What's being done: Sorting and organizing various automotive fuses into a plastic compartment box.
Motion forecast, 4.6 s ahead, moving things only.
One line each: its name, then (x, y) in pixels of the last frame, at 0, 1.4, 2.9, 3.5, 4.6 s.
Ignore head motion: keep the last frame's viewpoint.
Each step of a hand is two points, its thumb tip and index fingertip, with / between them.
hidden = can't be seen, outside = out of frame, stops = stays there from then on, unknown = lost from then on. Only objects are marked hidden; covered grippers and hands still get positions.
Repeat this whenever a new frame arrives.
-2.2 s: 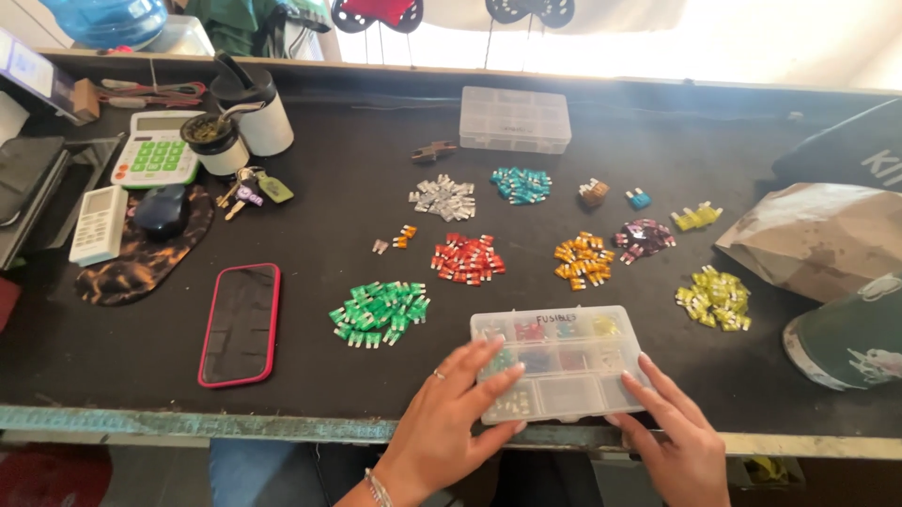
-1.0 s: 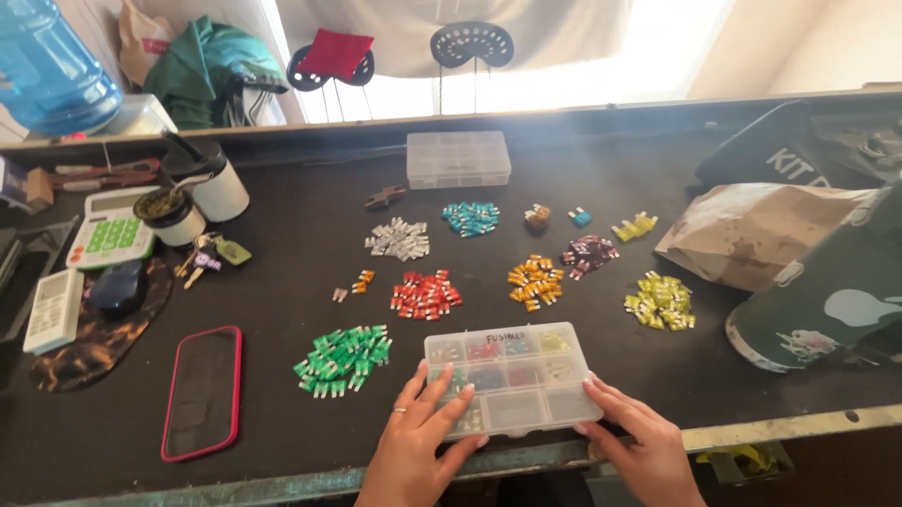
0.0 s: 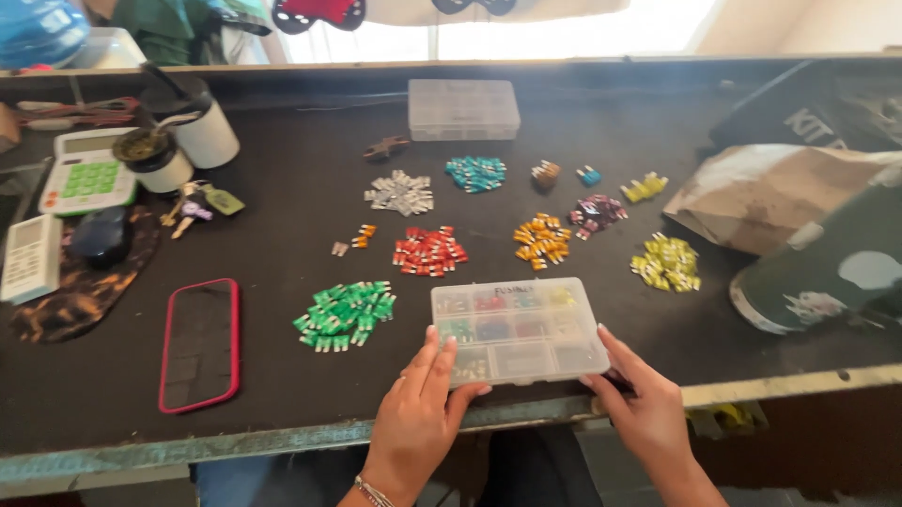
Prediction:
left hand: (485, 393)/(452, 342) (448, 250)/(439, 216) (540, 289)/(560, 272) (574, 392)/(585, 368) (600, 381)/(617, 344)
right hand: (590, 378)/(603, 332) (578, 180)/(565, 171) (621, 163)/(576, 200) (613, 166)/(569, 208) (611, 167)/(568, 209)

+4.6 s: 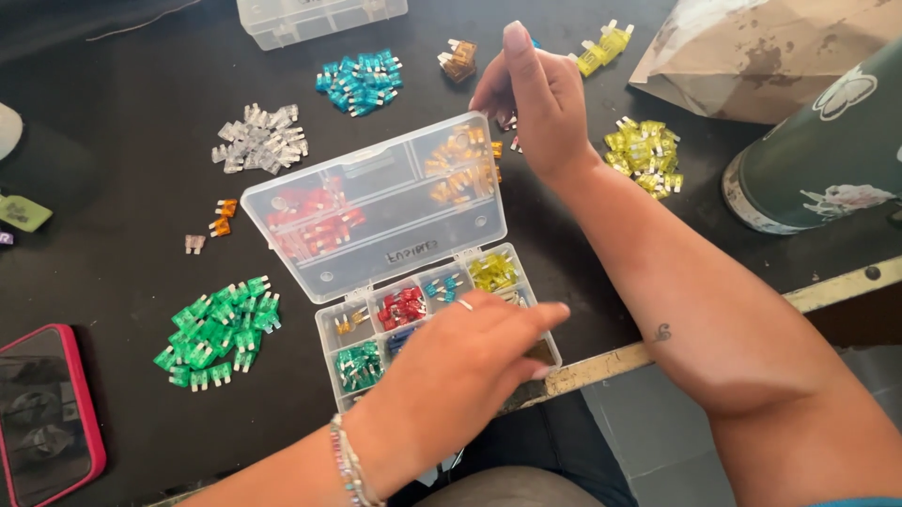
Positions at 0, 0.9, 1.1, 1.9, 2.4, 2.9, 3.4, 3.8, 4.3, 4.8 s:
clear compartment box filled with fuses: (434, 321) (418, 340) (405, 348) (426, 339) (429, 340) (426, 345) (398, 353) (162, 248) (126, 62) (123, 60)
left hand: (541, 366)/(559, 314) (393, 422)/(331, 343) (384, 427)/(306, 358) (394, 426)/(362, 390) (403, 419)/(365, 391) (423, 415)/(343, 335) (318, 409)/(283, 349) (2, 306)/outside (51, 97)/(31, 76) (313, 20)/outside
right hand: (518, 33)/(475, 114) (475, 165)/(457, 181) (514, 367)/(477, 325) (522, 383)/(510, 357) (521, 385)/(508, 359) (518, 390)/(504, 365) (500, 387)/(501, 367) (394, 334)/(374, 330) (411, 163)/(413, 158) (402, 183)/(401, 179)

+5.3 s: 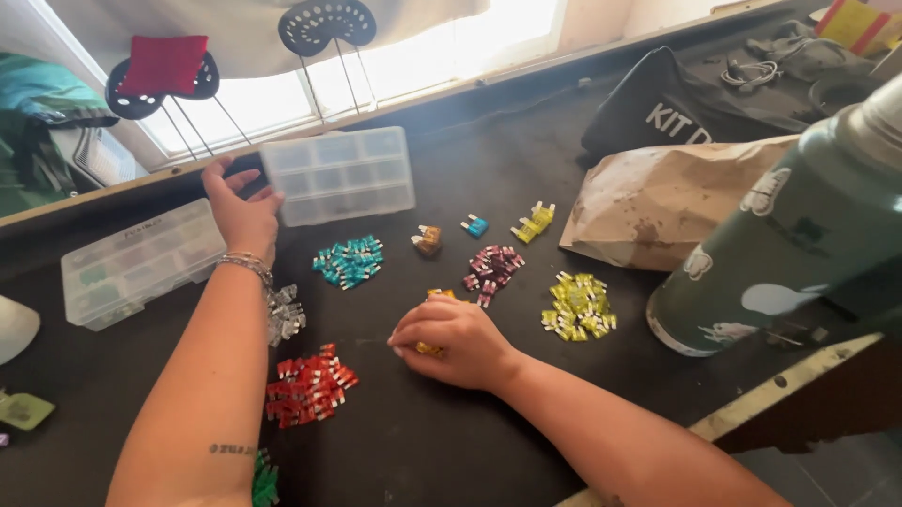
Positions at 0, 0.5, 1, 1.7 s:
empty clear compartment box: (338, 176) (378, 183) (356, 180) (269, 187)
left hand: (280, 199)/(226, 162) (436, 199)/(367, 161) (424, 194)/(399, 148) (300, 185)/(343, 149)

